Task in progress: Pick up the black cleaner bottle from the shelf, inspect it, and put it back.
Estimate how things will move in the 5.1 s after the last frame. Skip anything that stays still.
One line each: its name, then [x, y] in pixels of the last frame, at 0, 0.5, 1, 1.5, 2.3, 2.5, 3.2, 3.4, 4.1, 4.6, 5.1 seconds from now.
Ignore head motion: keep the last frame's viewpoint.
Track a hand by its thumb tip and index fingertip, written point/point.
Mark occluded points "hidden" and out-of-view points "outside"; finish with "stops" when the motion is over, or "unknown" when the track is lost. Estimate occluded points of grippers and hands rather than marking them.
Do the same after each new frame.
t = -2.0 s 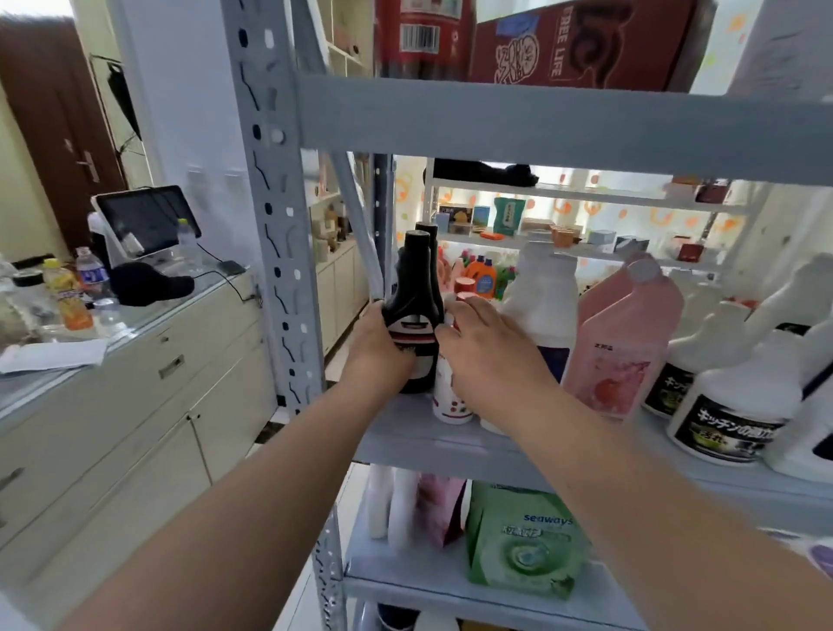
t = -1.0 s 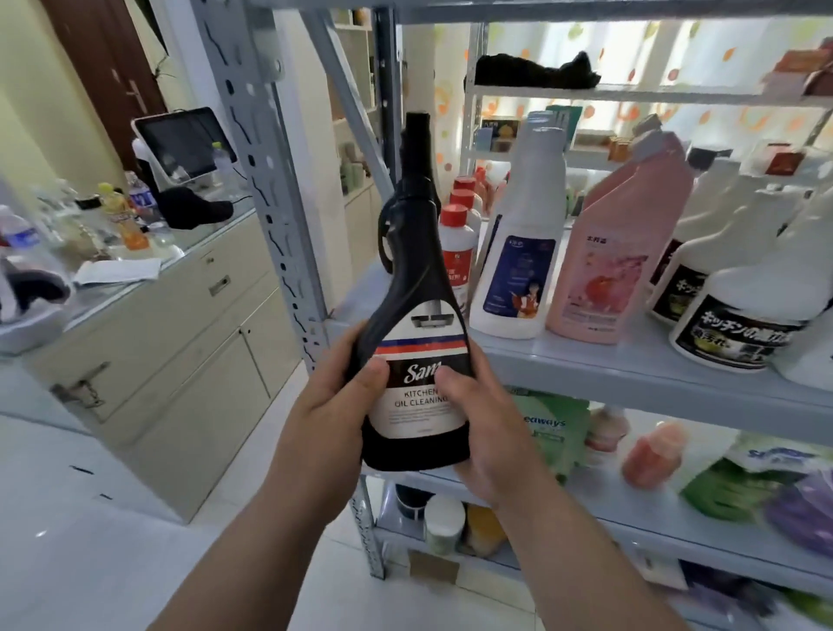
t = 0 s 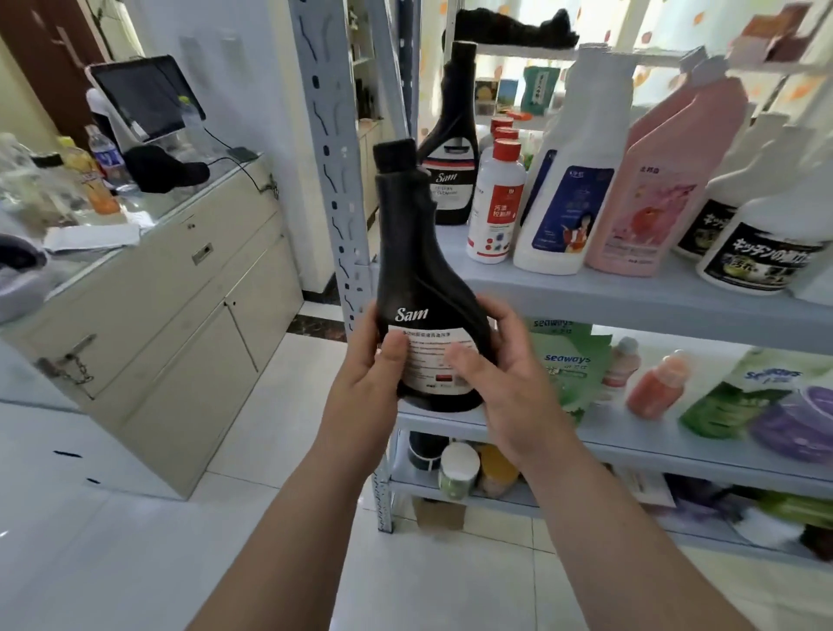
black Sam cleaner bottle: [424, 297] [430, 350] [368, 357] [419, 345] [390, 318] [417, 282] [497, 181] [496, 182] [490, 188] [438, 178] [425, 173]
black Sam cleaner bottle: [450, 146] [450, 146] [450, 146] [450, 146] [450, 146] [450, 146] [451, 148] [452, 151] [422, 190] [350, 259] [353, 272]
left hand: [399, 324]/[403, 291] [384, 341]/[434, 357] [383, 395]/[423, 395] [351, 390]/[383, 356] [348, 349]/[359, 315] [371, 314]/[385, 286] [447, 190]/[426, 146] [445, 190]/[427, 167] [416, 245]/[407, 205] [331, 301]/[349, 257] [338, 306]/[351, 271]
right hand: [448, 342]/[459, 306] [414, 350]/[443, 323] [413, 353]/[399, 306] [433, 334]/[408, 335] [407, 321]/[415, 293] [414, 299]/[441, 255] [476, 202]/[526, 170] [477, 205]/[524, 173] [467, 212]/[529, 137] [445, 208]/[424, 121] [437, 189]/[422, 128]

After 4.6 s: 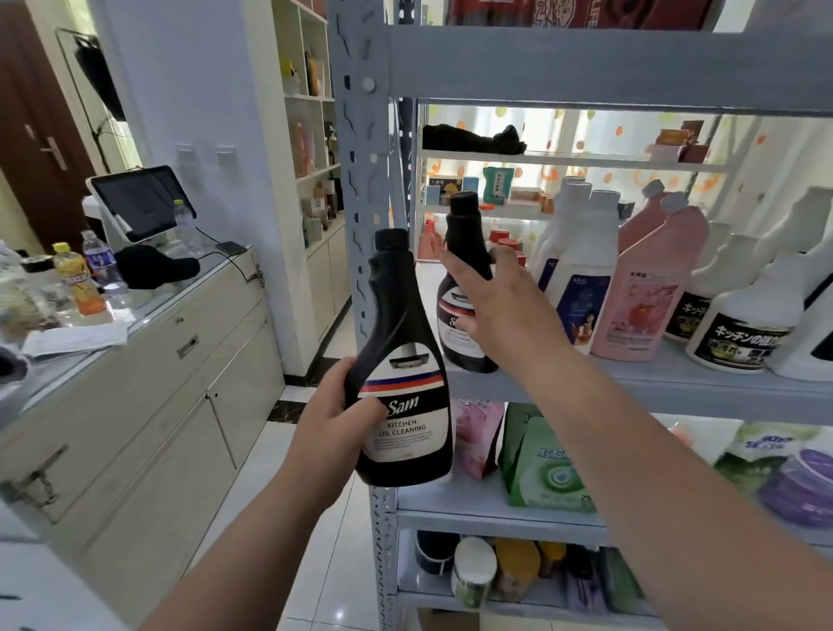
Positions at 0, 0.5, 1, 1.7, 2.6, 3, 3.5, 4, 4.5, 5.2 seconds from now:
black Sam cleaner bottle: [462, 289] [443, 281] [449, 269] [453, 262] stops
black Sam cleaner bottle: [401, 373] [396, 382] [402, 384] [398, 398] [431, 440] [411, 456] [417, 437] [370, 460] [428, 438] [409, 463]
left hand: [386, 417]/[393, 368] [384, 417]/[388, 378] [386, 417]/[393, 384] [382, 431]/[379, 389] [410, 466]/[439, 475] [357, 462]/[387, 469] [387, 471]/[395, 455] [379, 482]/[413, 491] [369, 468]/[393, 464] [389, 485]/[405, 451]
right hand: [467, 312]/[448, 242] [453, 293]/[438, 243] [463, 261]/[447, 224] [448, 308]/[448, 277] [416, 438]/[435, 402] [452, 434]/[421, 412] [405, 456]/[438, 395] [410, 462]/[387, 410] [449, 434]/[425, 428] [413, 548]/[430, 464]

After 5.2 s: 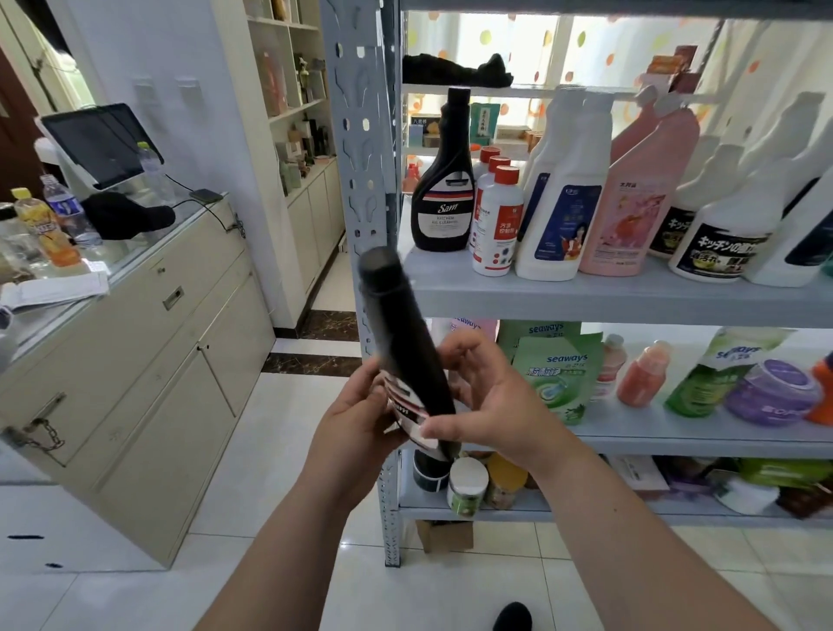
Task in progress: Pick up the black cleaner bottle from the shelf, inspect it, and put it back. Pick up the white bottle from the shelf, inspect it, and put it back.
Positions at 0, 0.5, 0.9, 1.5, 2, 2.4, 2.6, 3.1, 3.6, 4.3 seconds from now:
black Sam cleaner bottle: [411, 362] [439, 339] [451, 276] [440, 202] [448, 186] [450, 192] [453, 187] [449, 184] [448, 182] [438, 182]
left hand: [392, 389]/[406, 358] [402, 383]/[401, 351] [436, 314]/[425, 263] [423, 229]/[414, 186] [448, 184]/[439, 156] [488, 148]/[471, 146] [493, 150]/[482, 143] [478, 142]/[469, 139] [475, 141]/[444, 133] [468, 290]/[455, 256]
right hand: [420, 429]/[432, 357] [462, 343]/[449, 318] [477, 283]/[461, 256] [500, 191]/[500, 136] [492, 209]/[494, 160] [490, 210]/[494, 158] [491, 211]/[495, 157] [495, 208]/[493, 152] [493, 210]/[495, 156] [491, 220]/[498, 164]

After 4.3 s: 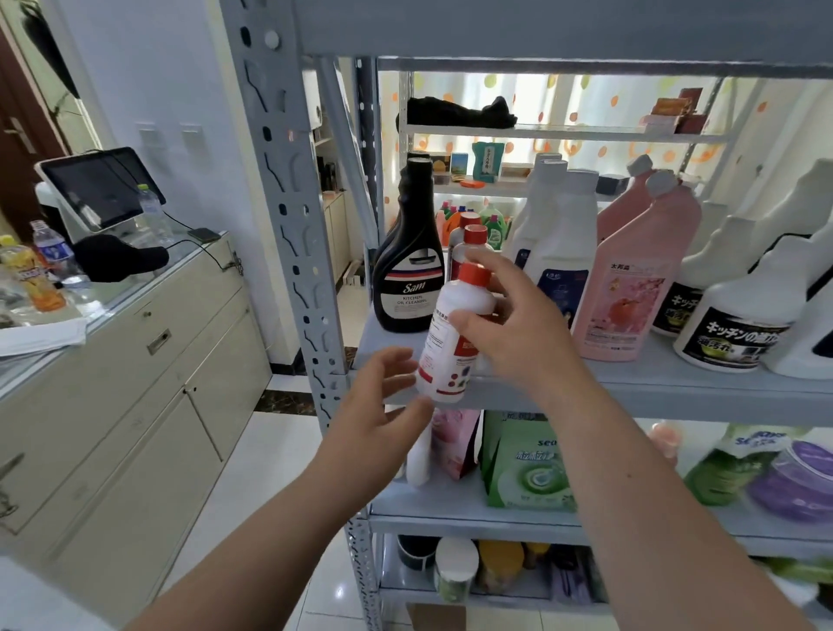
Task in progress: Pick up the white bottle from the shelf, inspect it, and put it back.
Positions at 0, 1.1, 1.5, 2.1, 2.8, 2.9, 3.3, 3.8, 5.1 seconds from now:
small white bottle with red cap: [454, 334] [371, 513] [373, 546] [356, 547] [388, 516] [391, 513] [359, 501] [390, 497] [404, 304]
small white bottle with red cap: [470, 255] [470, 255] [470, 255] [470, 255] [470, 255] [470, 255] [470, 255] [470, 255] [464, 283]
left hand: [427, 394]/[415, 351] [394, 577]/[375, 495] [345, 526]/[414, 519] [344, 536]/[373, 504] [344, 532]/[350, 491] [344, 537]/[365, 503] [371, 532]/[353, 493] [379, 529]/[365, 504] [422, 335]/[399, 311]
right hand: [456, 313]/[464, 249] [386, 488]/[407, 405] [404, 490]/[406, 453] [362, 512]/[376, 443] [405, 467]/[374, 463] [408, 463]/[376, 460] [388, 478]/[379, 417] [419, 479]/[399, 430] [465, 251]/[458, 206]

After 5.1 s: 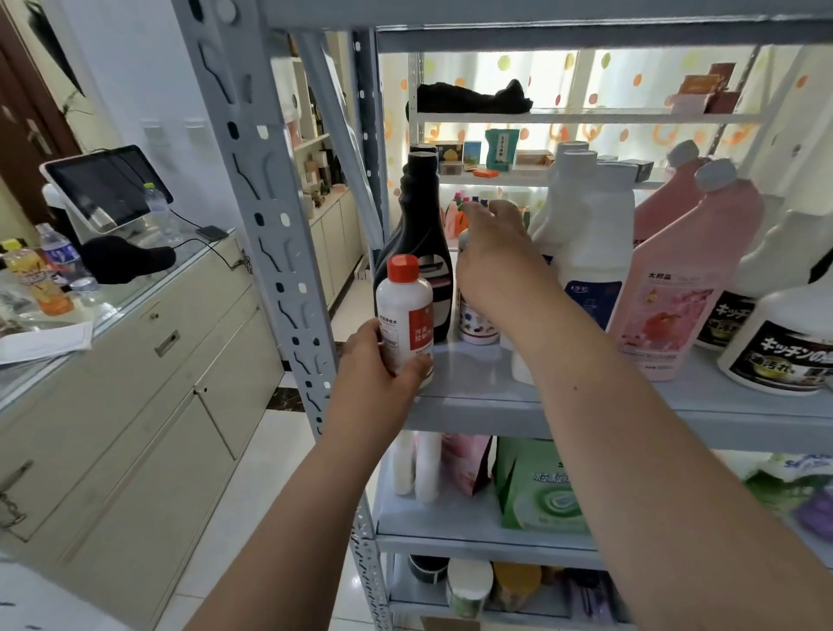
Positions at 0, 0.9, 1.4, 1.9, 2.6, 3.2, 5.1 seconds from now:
small white bottle with red cap: [475, 293] [463, 325] [407, 557] outside outside outside [530, 454]
left hand: [426, 354]/[401, 327] [426, 453]/[414, 369] [391, 552]/[398, 500] [335, 613]/[419, 590] outside/[342, 570] outside/[322, 581] [492, 406]/[517, 394]
right hand: [474, 259]/[467, 207] [470, 266]/[470, 244] [444, 389]/[442, 364] [437, 466]/[412, 421] [369, 556]/[375, 496] [398, 531]/[367, 497] [525, 393]/[568, 341]

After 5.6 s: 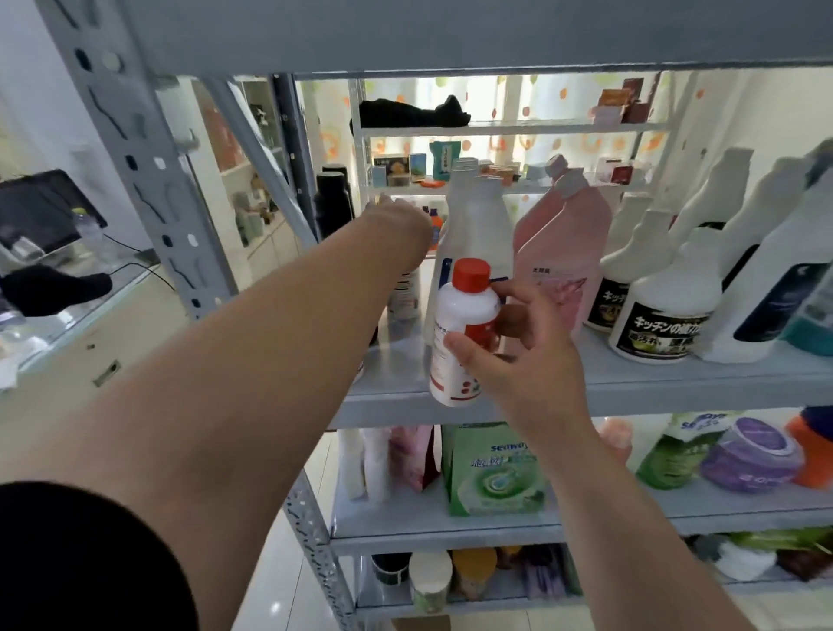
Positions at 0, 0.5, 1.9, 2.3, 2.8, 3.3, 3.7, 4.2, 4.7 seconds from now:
small white bottle with red cap: [324, 335] [324, 335] [324, 335] [324, 335] [324, 329] [407, 306] stops
small white bottle with red cap: [463, 333] [471, 344] [387, 291] [384, 277] [384, 277] [384, 277] [384, 277] [384, 277] hidden
small white bottle with red cap: [399, 277] [404, 278] [254, 458] [246, 466] [276, 458] [289, 469] [347, 494] [453, 478] [573, 473]
right hand: [447, 336]/[484, 288] [453, 349]/[494, 298] [395, 300]/[379, 248] [328, 277]/[333, 245] [306, 330]/[314, 262] [391, 320]/[384, 249] [335, 507]/[314, 468] [448, 556]/[475, 448] [625, 523]/[615, 469]

